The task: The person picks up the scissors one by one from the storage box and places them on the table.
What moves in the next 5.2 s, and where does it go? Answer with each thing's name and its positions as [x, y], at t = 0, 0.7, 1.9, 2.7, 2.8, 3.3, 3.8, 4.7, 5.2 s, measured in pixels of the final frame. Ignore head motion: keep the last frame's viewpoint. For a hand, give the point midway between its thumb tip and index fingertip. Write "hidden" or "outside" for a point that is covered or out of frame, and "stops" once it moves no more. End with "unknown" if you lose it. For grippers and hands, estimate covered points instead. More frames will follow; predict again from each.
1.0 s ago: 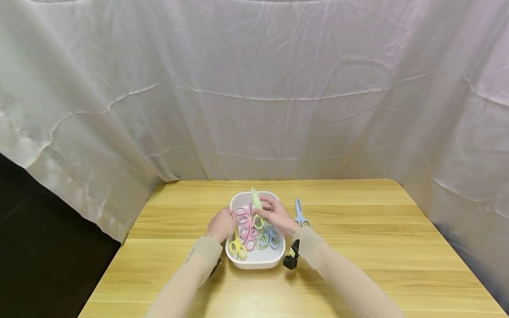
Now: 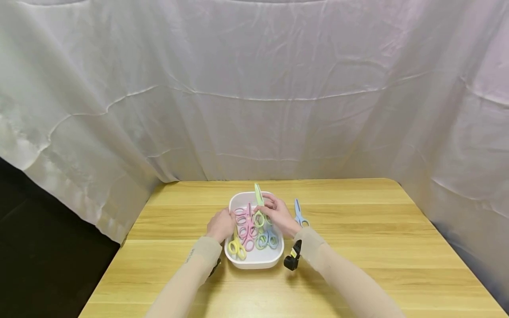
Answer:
green scissors: [260, 206] [268, 202] [292, 204] [303, 206] [304, 206] [313, 206] [322, 209] [325, 217] [324, 216]
right hand: [260, 200] [268, 198] [293, 199] [304, 202] [305, 202] [313, 202] [323, 204] [324, 212] [324, 211]

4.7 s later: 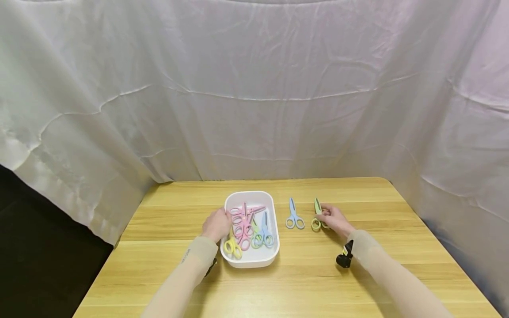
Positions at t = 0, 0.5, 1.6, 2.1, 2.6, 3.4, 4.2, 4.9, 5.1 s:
right hand: [318, 211] [318, 210] [316, 211] [319, 212] [318, 213] [319, 213] [319, 212] [310, 199] [297, 199]

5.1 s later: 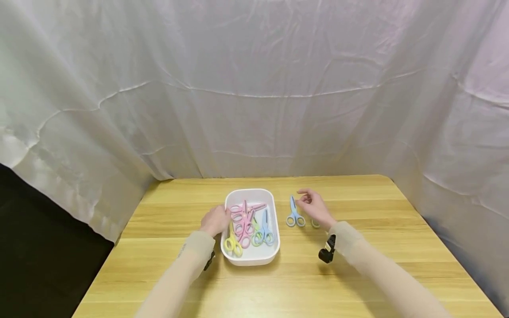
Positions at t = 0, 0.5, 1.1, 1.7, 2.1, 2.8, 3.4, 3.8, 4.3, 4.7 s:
left hand: [230, 209] [223, 212] [223, 222] [227, 222] stops
right hand: [298, 197] [268, 199] [239, 213] [233, 225] [231, 230] [231, 238] [231, 242] stops

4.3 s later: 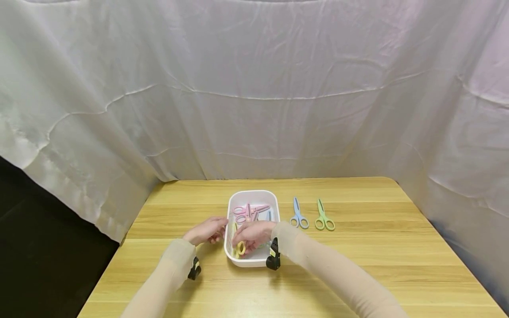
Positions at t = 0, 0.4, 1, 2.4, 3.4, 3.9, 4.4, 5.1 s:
yellow scissors: [238, 242] [238, 242] [238, 241] [241, 231] [249, 226] [253, 221] [261, 216] [284, 209]
left hand: [231, 225] [232, 225] [232, 225] [231, 223] [231, 217] stops
right hand: [234, 247] [235, 245] [235, 241] [237, 234] [244, 230] [250, 221] [259, 213] [283, 208]

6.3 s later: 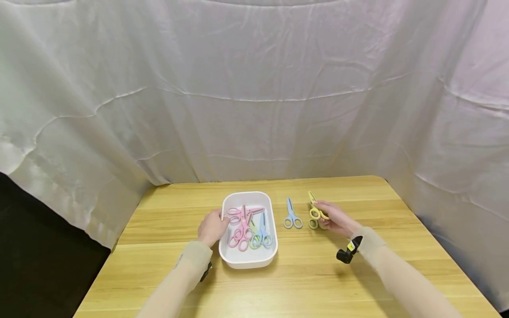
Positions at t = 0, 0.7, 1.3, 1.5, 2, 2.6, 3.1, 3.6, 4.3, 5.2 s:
yellow scissors: [315, 208] [328, 205] [334, 209] [337, 210] [342, 214] stops
right hand: [314, 205] [327, 204] [333, 207] [336, 207] [341, 211] [342, 212] [340, 211] [339, 213] [343, 214] [344, 220]

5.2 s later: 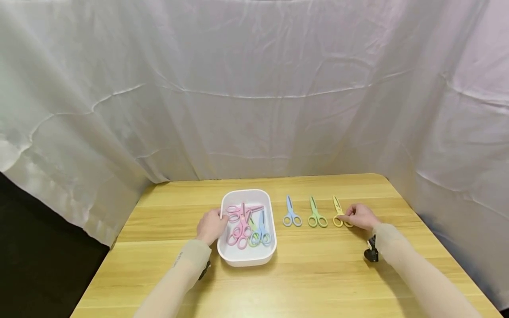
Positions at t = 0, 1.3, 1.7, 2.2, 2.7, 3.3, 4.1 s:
right hand: [344, 219] [345, 215] [343, 211] [334, 201] [315, 198] [290, 198] [259, 200]

